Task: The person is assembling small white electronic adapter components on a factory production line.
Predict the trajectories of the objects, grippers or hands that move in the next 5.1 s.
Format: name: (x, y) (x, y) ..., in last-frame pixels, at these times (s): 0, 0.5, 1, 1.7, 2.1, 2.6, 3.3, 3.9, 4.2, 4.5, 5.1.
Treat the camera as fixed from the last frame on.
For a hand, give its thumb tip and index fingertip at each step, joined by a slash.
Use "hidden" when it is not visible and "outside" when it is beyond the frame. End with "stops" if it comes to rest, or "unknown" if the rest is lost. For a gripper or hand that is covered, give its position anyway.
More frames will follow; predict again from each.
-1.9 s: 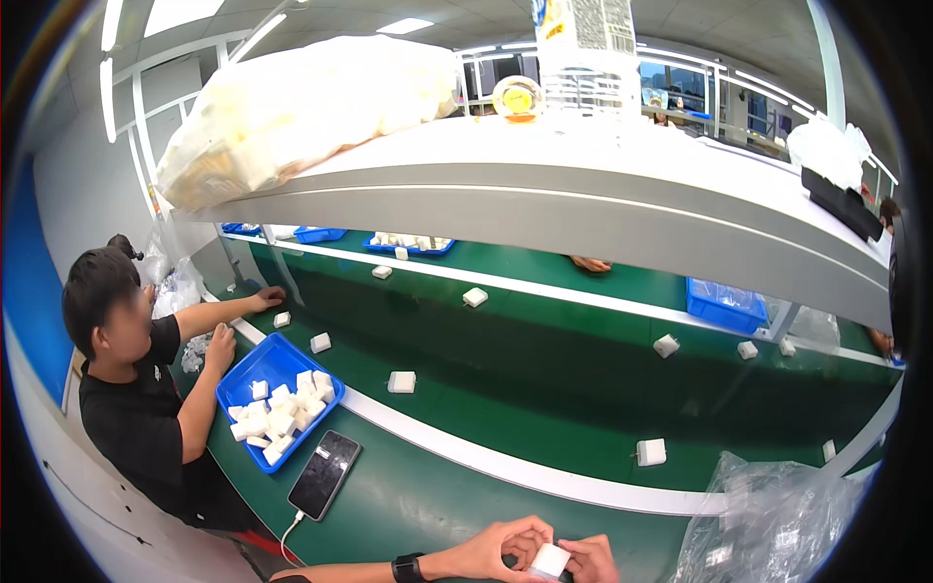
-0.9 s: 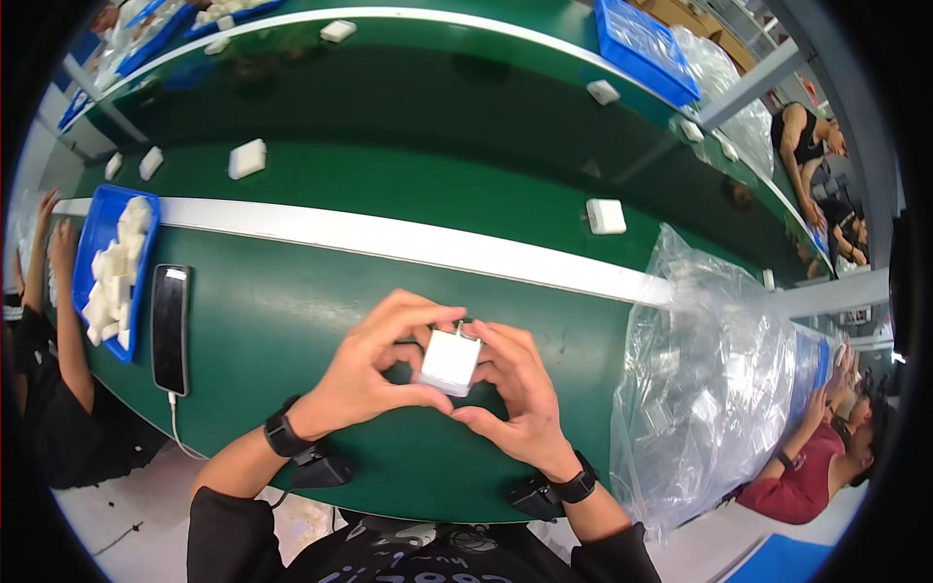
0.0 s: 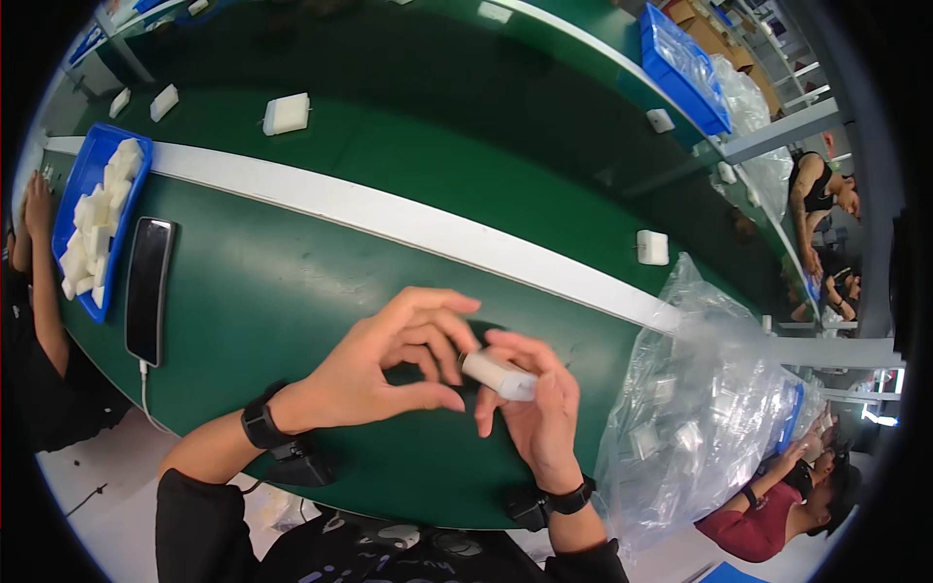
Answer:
white adapter with clear cover: (500, 376) (511, 317) (617, 228) stops
white adapter body: (286, 114) (286, 114) (286, 114) (354, 137) (463, 328) (491, 364) (468, 370) (481, 360) (491, 350) (511, 375) (527, 374)
clear plastic cover: hidden hidden hidden (650, 400) (502, 349) (505, 363) (493, 373) (494, 371) (514, 362) (486, 379) (496, 375)
left hand: (461, 403)/(471, 315) (437, 345)/(444, 291) (372, 254)/(379, 245) (354, 173)/(354, 112) (436, 326)/(447, 271) (448, 374)/(462, 320) (440, 375)/(444, 344) (444, 366)/(454, 324) (427, 343)/(433, 311) (435, 375)/(452, 348) (447, 401)/(465, 323)
right hand: (517, 376)/(507, 330) (566, 330)/(485, 324) (597, 356)/(611, 329) (642, 391)/(669, 365) (493, 364)/(503, 306) (490, 388)/(495, 326) (499, 384)/(482, 344) (487, 392)/(503, 339) (506, 377)/(521, 325) (475, 396)/(497, 345) (476, 408)/(522, 334)

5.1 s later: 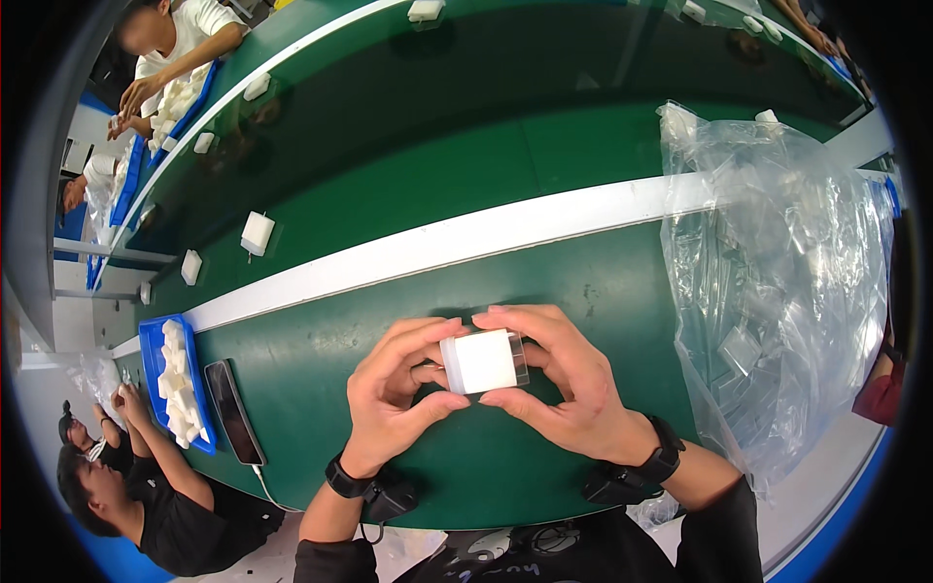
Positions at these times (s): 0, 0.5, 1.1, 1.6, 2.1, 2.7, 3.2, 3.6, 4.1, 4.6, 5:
white adapter body: (478, 361) (472, 370) (483, 380) (494, 362) (475, 366) (471, 373) (474, 387) (485, 369) (496, 382) (510, 378) (504, 405)
clear plastic cover: (499, 360) (494, 368) (502, 379) (511, 361) (492, 365) (489, 371) (490, 386) (501, 366) (511, 379) (524, 374) (508, 392)
left hand: (469, 400)/(451, 324) (455, 392)/(446, 354) (460, 395)/(457, 368) (467, 387)/(459, 350) (448, 380)/(442, 346) (442, 385)/(444, 363) (448, 392)/(445, 379) (449, 381)/(451, 363) (455, 397)/(446, 386) (457, 401)/(451, 389) (467, 454)/(476, 372)
right hand: (489, 400)/(492, 312) (494, 390)/(477, 337) (495, 390)/(485, 360) (500, 396)/(493, 332) (487, 387)/(481, 345) (483, 389)/(474, 362) (481, 410)/(470, 382) (484, 389)/(477, 359) (488, 393)/(478, 371) (495, 395)/(488, 368) (489, 406)/(484, 328)

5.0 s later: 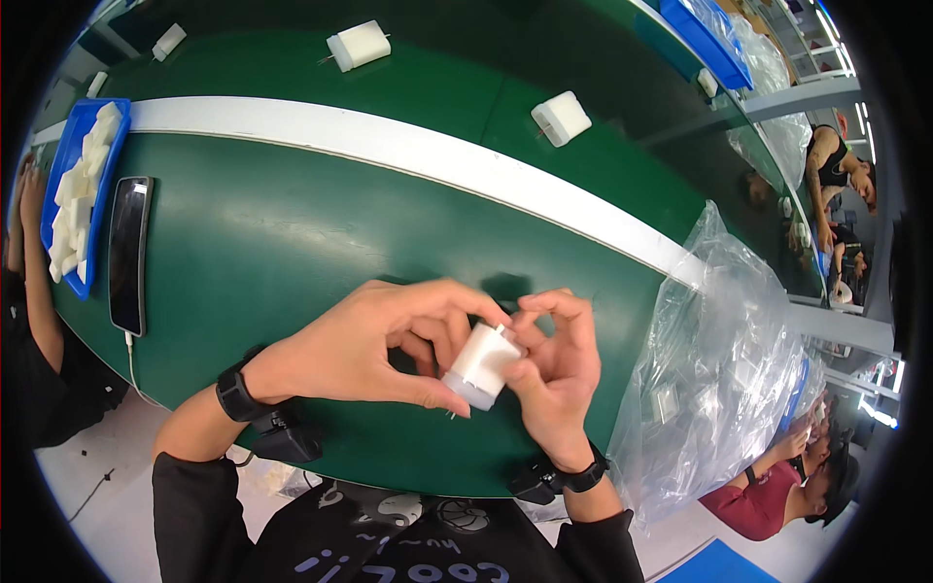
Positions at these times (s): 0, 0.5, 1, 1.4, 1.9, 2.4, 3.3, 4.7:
white adapter body: (483, 366) (474, 387) (478, 379) (480, 367) (497, 359) (396, 306) (544, 127) (544, 127)
clear plastic cover: (490, 354) (493, 371) (495, 358) (494, 344) (497, 340) (510, 320) (723, 187) (723, 187)
white adapter body: (359, 45) (359, 45) (359, 45) (359, 45) (359, 45) (359, 45) (505, 71) (408, 299)
clear plastic cover: hidden hidden hidden hidden hidden hidden (626, 351) (469, 303)
left hand: (455, 408)/(498, 324) (457, 438)/(472, 341) (459, 427)/(506, 312) (463, 415)/(459, 349) (472, 401)/(455, 367) (443, 369)/(434, 312) (473, 118)/(479, 51) (408, 298)/(420, 262)
right hand: (494, 363)/(531, 285) (466, 412)/(508, 332) (458, 407)/(531, 312) (473, 399)/(516, 311) (476, 389)/(520, 308) (665, 330)/(695, 309) (632, 381)/(663, 343) (459, 324)/(450, 286)

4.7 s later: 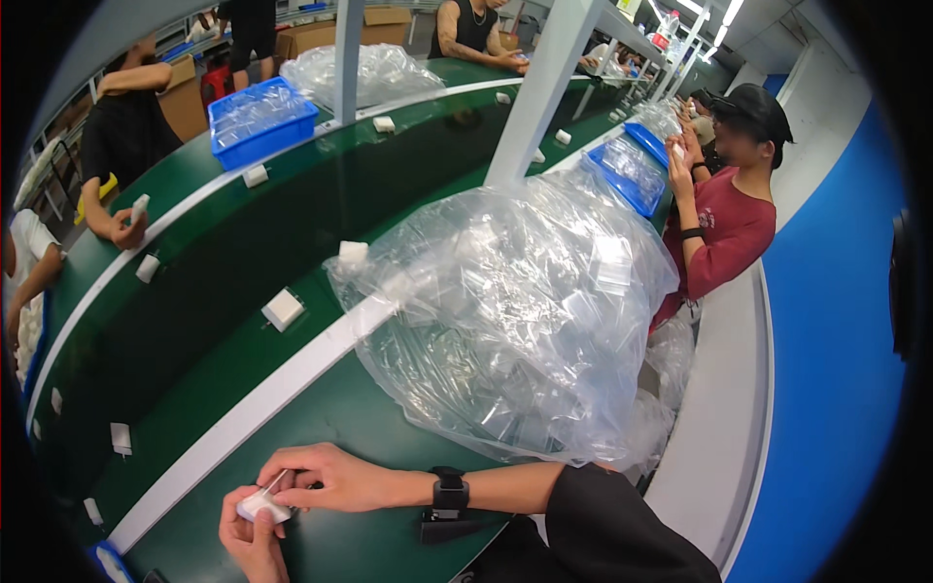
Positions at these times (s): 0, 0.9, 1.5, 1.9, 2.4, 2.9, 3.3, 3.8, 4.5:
white adapter body: (262, 507) (274, 530) (275, 530) (269, 524) (265, 525) (260, 521) (268, 522) (287, 517) (270, 518)
clear plastic cover: (280, 485) (282, 512) (282, 513) (278, 509) (277, 518) (268, 517) (269, 516) (281, 515) (266, 516)
left hand: (265, 506)/(258, 487) (270, 528)/(258, 508) (276, 532)/(257, 510) (273, 533)/(248, 503) (268, 536)/(241, 509) (263, 532)/(231, 507) (271, 534)/(241, 512) (265, 534)/(245, 514) (272, 545)/(229, 503)
right hand: (281, 499)/(269, 486) (285, 513)/(261, 505) (283, 516)/(261, 503) (280, 514)/(258, 500) (282, 524)/(253, 506) (287, 526)/(244, 500) (289, 525)/(244, 503) (287, 519)/(250, 499) (279, 536)/(236, 502)

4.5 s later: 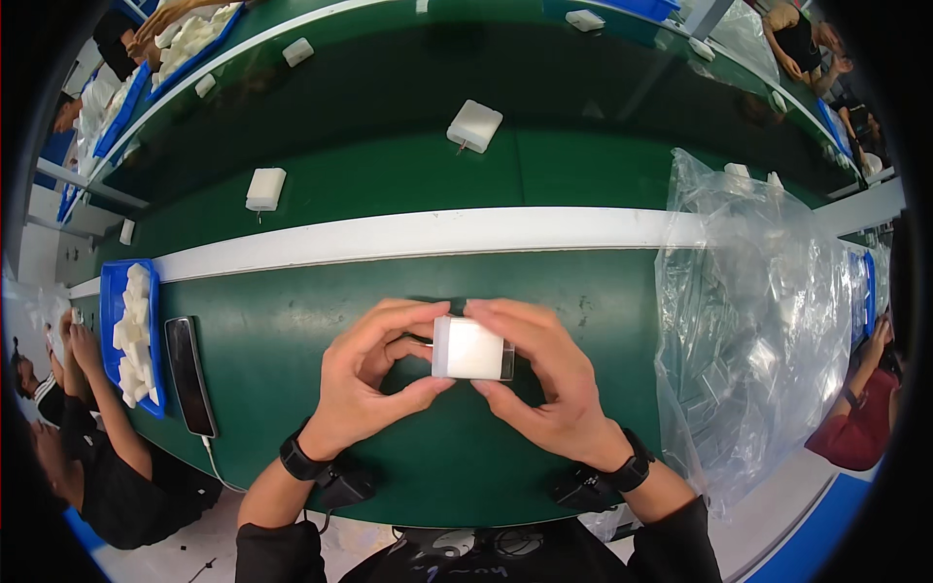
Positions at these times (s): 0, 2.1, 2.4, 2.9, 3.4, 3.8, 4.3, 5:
white adapter body: (468, 348) (421, 377) (430, 360) (425, 382) (399, 422) (371, 433) (368, 428) (376, 427)
clear plastic cover: (487, 350) (436, 377) (446, 362) (440, 384) (405, 409) (370, 419) (367, 415) (376, 414)
left hand: (444, 381)/(439, 303) (443, 362)/(446, 327) (430, 367)/(435, 344) (426, 378)/(423, 367) (447, 405)/(461, 353) (446, 416)/(440, 344) (458, 405)/(446, 331) (454, 406)/(453, 318)
right hand: (481, 381)/(478, 314) (497, 364)/(490, 326) (475, 371)/(468, 338) (464, 382)/(457, 357) (474, 383)/(470, 345) (468, 400)/(460, 334) (464, 388)/(468, 327) (476, 377)/(477, 315)

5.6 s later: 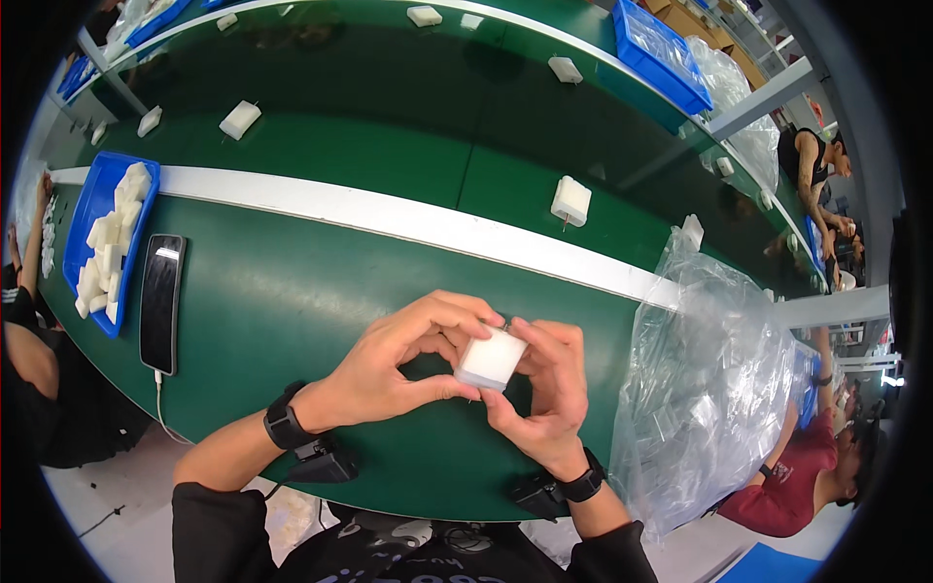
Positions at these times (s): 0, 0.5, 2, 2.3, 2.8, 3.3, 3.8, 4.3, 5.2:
white adapter body: (490, 359) (448, 237) (267, 125) stops
clear plastic cover: (496, 348) (449, 246) (267, 132) stops
white adapter body: (239, 120) (239, 120) (257, 139) (274, 170) (389, 284) (373, 301) (372, 318) (368, 312) (388, 299)
clear plastic cover: hidden hidden hidden hidden (460, 333) (435, 324) (422, 335) (410, 332) (432, 319)
left hand: (472, 389)/(480, 336) (399, 284)/(360, 192) (266, 164)/(273, 140) (286, 191)/(290, 156) (390, 291)/(415, 266) (377, 319)/(393, 290) (375, 333)/(390, 306) (374, 330)/(383, 298) (372, 314)/(376, 288)
right hand: (483, 388)/(517, 320) (661, 371)/(677, 352) (674, 328)/(696, 292) (664, 326)/(683, 309) (455, 332)/(456, 303) (440, 330)/(431, 292) (429, 336)/(410, 301) (418, 342)/(405, 309) (430, 332)/(426, 292)

